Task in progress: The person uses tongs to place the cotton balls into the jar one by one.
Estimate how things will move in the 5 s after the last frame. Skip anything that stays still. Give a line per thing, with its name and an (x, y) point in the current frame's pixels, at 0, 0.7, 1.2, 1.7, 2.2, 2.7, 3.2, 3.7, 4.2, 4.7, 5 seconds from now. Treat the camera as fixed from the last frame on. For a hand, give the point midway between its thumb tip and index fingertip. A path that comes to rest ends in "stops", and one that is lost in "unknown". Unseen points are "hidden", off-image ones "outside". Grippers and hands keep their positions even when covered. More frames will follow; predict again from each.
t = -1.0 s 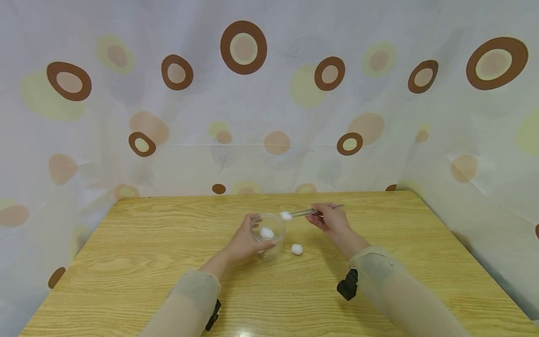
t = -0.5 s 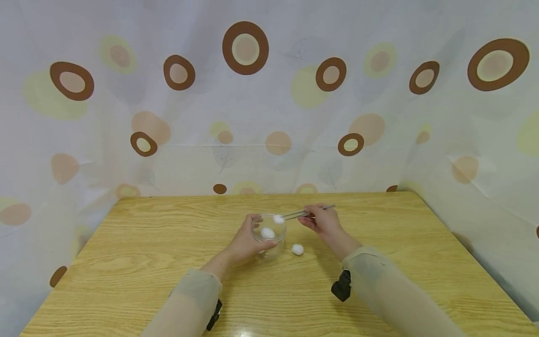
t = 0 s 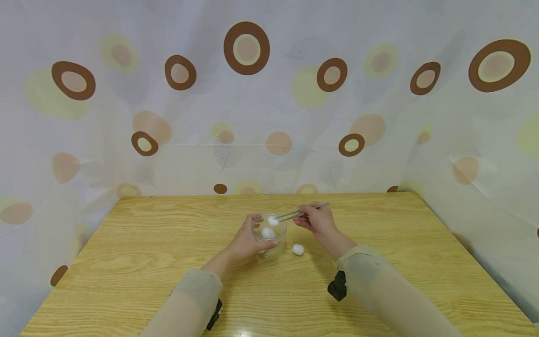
metal tongs: (302, 212) (308, 212) (323, 217) (328, 227) (321, 232) (317, 234) (315, 232) (326, 225) (337, 213) (333, 205) (330, 206)
clear plastic jar: (270, 237) (270, 237) (270, 237) (270, 237) (270, 237) (270, 237) (270, 237) (270, 237) (275, 239) (280, 242) (280, 243)
white cotton ball: (274, 221) (274, 251) (274, 251) (274, 251) (274, 251) (274, 251) (274, 251) (274, 251) (274, 251) (284, 257) (284, 258)
white cotton ball: (298, 250) (298, 250) (298, 250) (298, 250) (296, 250) (292, 252) (290, 254) (298, 242) (306, 225) (301, 229) (284, 228)
right hand: (306, 205) (313, 204) (328, 210) (329, 220) (323, 225) (318, 226) (317, 226) (329, 218) (341, 206) (340, 199) (333, 200)

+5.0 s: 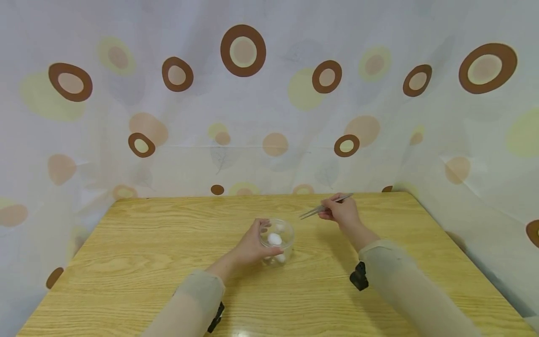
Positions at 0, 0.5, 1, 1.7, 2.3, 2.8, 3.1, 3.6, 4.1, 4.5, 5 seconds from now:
metal tongs: (326, 206) (300, 212) (308, 211) (327, 207) (319, 201) (310, 206) (309, 207) (308, 208) (322, 207) (323, 214) (321, 225)
clear plastic jar: (277, 242) (264, 239) (264, 239) (266, 238) (271, 235) stops
white cotton ball: (280, 257) (268, 253) (275, 248) stops
white cotton ball: (280, 227) (283, 228) (287, 225) (299, 211) (288, 205) (279, 212) (279, 216) (283, 242) stops
left hand: (282, 232) (270, 228) (269, 228) (272, 227) (276, 224) (279, 224) (279, 225) (279, 224) (278, 223) (275, 224) (259, 221)
right hand: (328, 200) (301, 208) (311, 206) (332, 201) (322, 195) (316, 200) (314, 202) (314, 201) (332, 192) (324, 202) (321, 213)

